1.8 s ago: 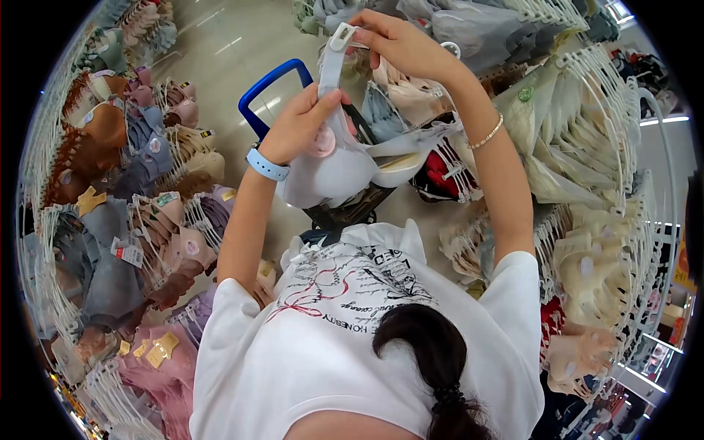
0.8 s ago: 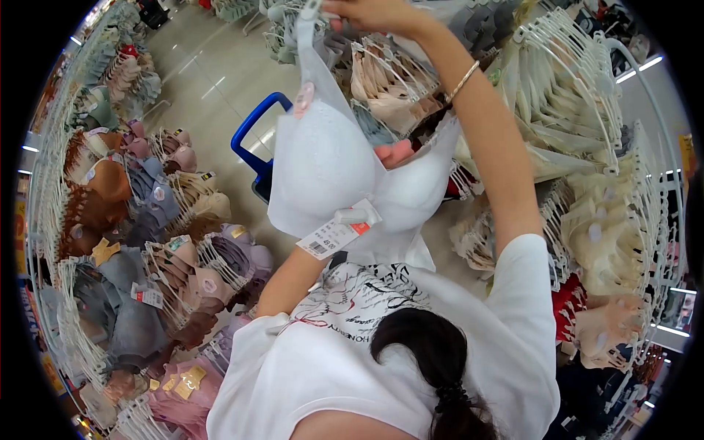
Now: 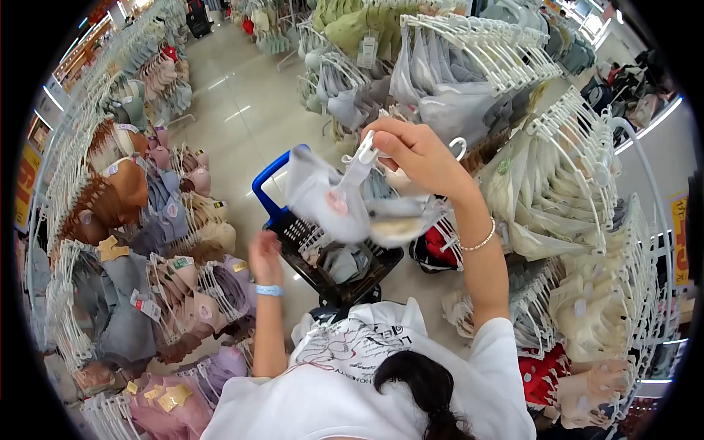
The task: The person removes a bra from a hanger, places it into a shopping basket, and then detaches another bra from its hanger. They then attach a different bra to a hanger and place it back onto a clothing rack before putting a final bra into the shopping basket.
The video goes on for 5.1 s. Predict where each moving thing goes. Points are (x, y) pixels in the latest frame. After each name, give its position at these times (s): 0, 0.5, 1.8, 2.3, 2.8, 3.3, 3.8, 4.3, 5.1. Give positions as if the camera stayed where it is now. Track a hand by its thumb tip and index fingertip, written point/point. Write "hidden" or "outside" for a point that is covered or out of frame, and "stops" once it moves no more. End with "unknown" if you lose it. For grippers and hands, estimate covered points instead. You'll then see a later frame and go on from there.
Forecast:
pale lavender bra: (347, 209) (359, 251) (343, 283) (342, 270) (348, 267) (361, 267) (366, 262) (362, 262) (357, 279)
white plastic clip hanger: (440, 159) (433, 184) (399, 227) (401, 221) (395, 215) (402, 207) (396, 207) (381, 221) (388, 242)
left hand: (256, 238)/(265, 233) (359, 210)/(354, 199) (355, 254)/(360, 246) (351, 215)/(360, 216) (349, 199)/(354, 192) (368, 233)/(368, 219) (364, 221)/(363, 213) (359, 227)/(356, 219) (364, 253)/(381, 237)
right hand: (377, 133)/(367, 146) (369, 175)/(363, 177) (370, 241)/(368, 224) (368, 233)/(374, 216) (367, 230)/(371, 204) (376, 217)/(384, 208) (371, 213)/(382, 208) (371, 226)/(372, 217) (373, 262)/(365, 242)

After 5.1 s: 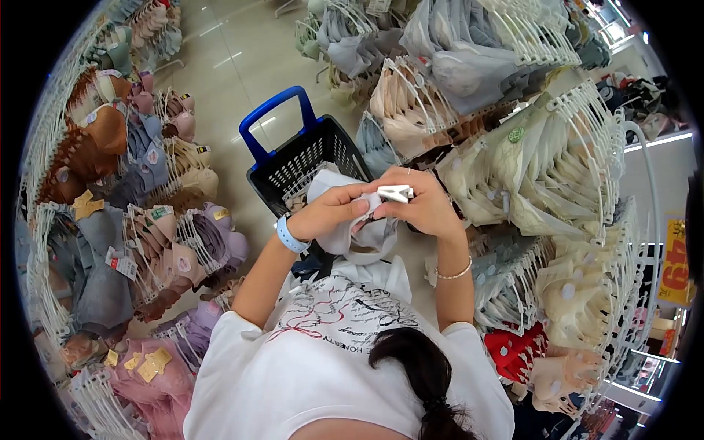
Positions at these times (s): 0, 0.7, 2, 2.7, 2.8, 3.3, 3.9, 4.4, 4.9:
pale lavender bra: (357, 233) (308, 238) (335, 189) (366, 153) (359, 142) (321, 190) (260, 206) (303, 162) (306, 84)
white plastic clip hanger: (396, 195) (338, 198) (382, 167) (398, 129) (386, 128) (330, 141) (351, 72) (374, 96) (353, 50)
left hand: (368, 204)/(386, 188) (307, 196)/(318, 202) (340, 170)/(326, 150) (346, 143)/(346, 132) (333, 131)/(336, 124) (236, 135)/(253, 124) (242, 131)/(273, 117) (299, 135)/(317, 133) (260, 158)/(272, 156)
right hand: (377, 216)/(371, 191) (333, 207)/(337, 184) (357, 148)/(355, 146) (416, 170)/(438, 129) (466, 178)/(488, 154) (386, 171)/(388, 164) (404, 120)/(398, 127) (402, 130)/(398, 139) (381, 72)/(383, 73)

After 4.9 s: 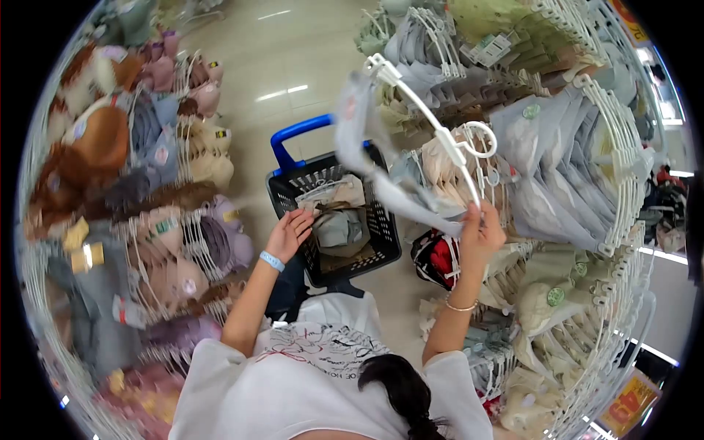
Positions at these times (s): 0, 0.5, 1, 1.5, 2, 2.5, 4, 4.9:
pale lavender bra: (374, 170) (395, 78) (404, 64) (355, 61) (412, 64) (429, 74) hidden hidden
white plastic clip hanger: (450, 146) (430, 41) (435, 29) (403, 39) (439, 39) (464, 50) hidden hidden
black shopping basket with blue handle: (336, 214) (334, 154) (331, 142) (331, 145) (337, 150) (340, 150) (335, 208) (343, 212)
left hand: (290, 211)/(304, 211) (314, 111)/(306, 117) (313, 111)/(303, 116) (312, 112)/(304, 116) (313, 111)/(305, 115) (313, 111)/(307, 116) (304, 111)/(300, 113) (300, 112)/(294, 114)
right hand: (472, 203)/(473, 202) (440, 70)/(443, 69) (449, 52)/(456, 51) (419, 65)/(418, 65) (445, 65)/(446, 67) (463, 61)/(467, 67) (332, 234)/(345, 234) (342, 246)/(348, 239)

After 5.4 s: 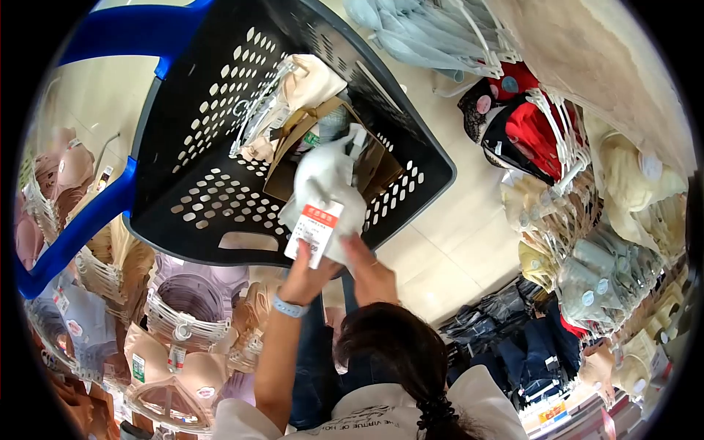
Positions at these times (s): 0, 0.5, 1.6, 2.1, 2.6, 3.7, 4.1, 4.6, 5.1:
pale mint bra: (328, 198) (299, 200) (291, 214) (298, 208) (311, 208) (290, 386) outside hidden hidden
white plastic clip hanger: hidden hidden hidden hidden hidden (366, 196) outside hidden outside
brown paper bag: (347, 159) (334, 157) (319, 161) (320, 164) (321, 165) (261, 284) hidden hidden hidden
left hand: (299, 235)/(332, 221) (289, 226)/(283, 213) (320, 211)/(301, 190) (317, 210)/(302, 192) (316, 223)/(300, 194) (291, 420)/(281, 380) outside unknown
right hand: (356, 264)/(347, 240) (344, 117)/(348, 106) (316, 88)/(317, 86) (321, 87)/(336, 77) (320, 88)/(331, 74) (472, 250)/(475, 234) unknown

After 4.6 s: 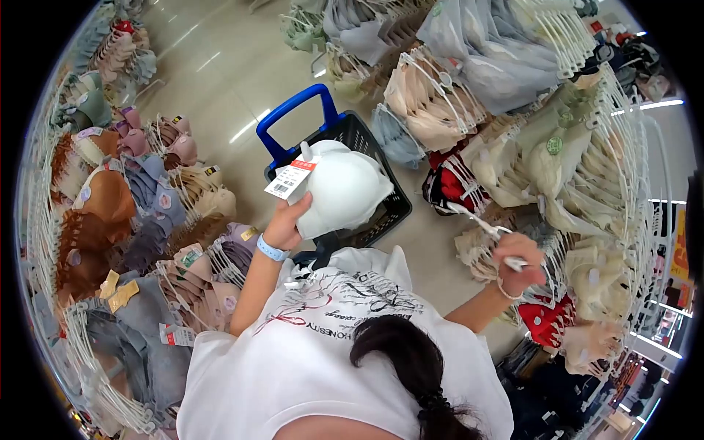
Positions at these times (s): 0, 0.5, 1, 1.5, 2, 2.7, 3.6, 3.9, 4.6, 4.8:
pale mint bra: (339, 189) (356, 182) (343, 188) (337, 204) (343, 234) (423, 246) (422, 234) (414, 239) (397, 218) (396, 230)
white plastic clip hanger: (487, 229) (405, 213) (440, 248) (449, 240) (447, 268) (494, 266) (475, 237) (449, 258) (434, 260) (444, 256)
left hand: (309, 197)/(311, 177) (329, 216)/(327, 186) (265, 177)/(286, 154) (258, 197)/(281, 172) (295, 227)/(305, 218) (447, 225)/(469, 208) (425, 212)/(431, 203) (431, 220)/(435, 207) (437, 219)/(447, 197) (438, 222)/(443, 217)
right hand: (540, 280)/(509, 254) (388, 204)/(386, 201) (426, 222)/(427, 219) (474, 231)/(464, 190) (462, 231)/(443, 216) (477, 264)/(467, 231) (448, 226)/(455, 216) (450, 215)/(461, 210) (442, 211)/(453, 208) (445, 211)/(462, 211)

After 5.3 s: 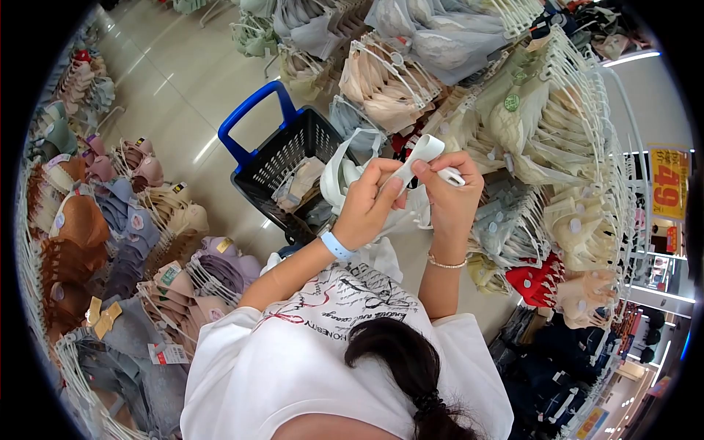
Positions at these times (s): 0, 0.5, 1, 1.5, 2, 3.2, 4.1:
pale mint bra: (368, 187) (359, 187) (361, 181) (361, 187) (355, 197) (376, 229) (359, 224)
white plastic clip hanger: (440, 187) (440, 181) (438, 177) (433, 187) (432, 195) (438, 179) (326, 147)
left hand: (399, 181)/(401, 172) (397, 175)/(394, 175) (392, 174)/(389, 169) (386, 177)/(383, 167) (399, 186)/(401, 171) (403, 211)/(416, 206) (344, 162)/(355, 157)
right hand: (416, 166)/(432, 168) (413, 164)/(423, 159) (409, 159)/(417, 154) (400, 177)/(406, 165) (407, 190)/(411, 182) (413, 127)/(394, 107) (393, 223)/(382, 216)

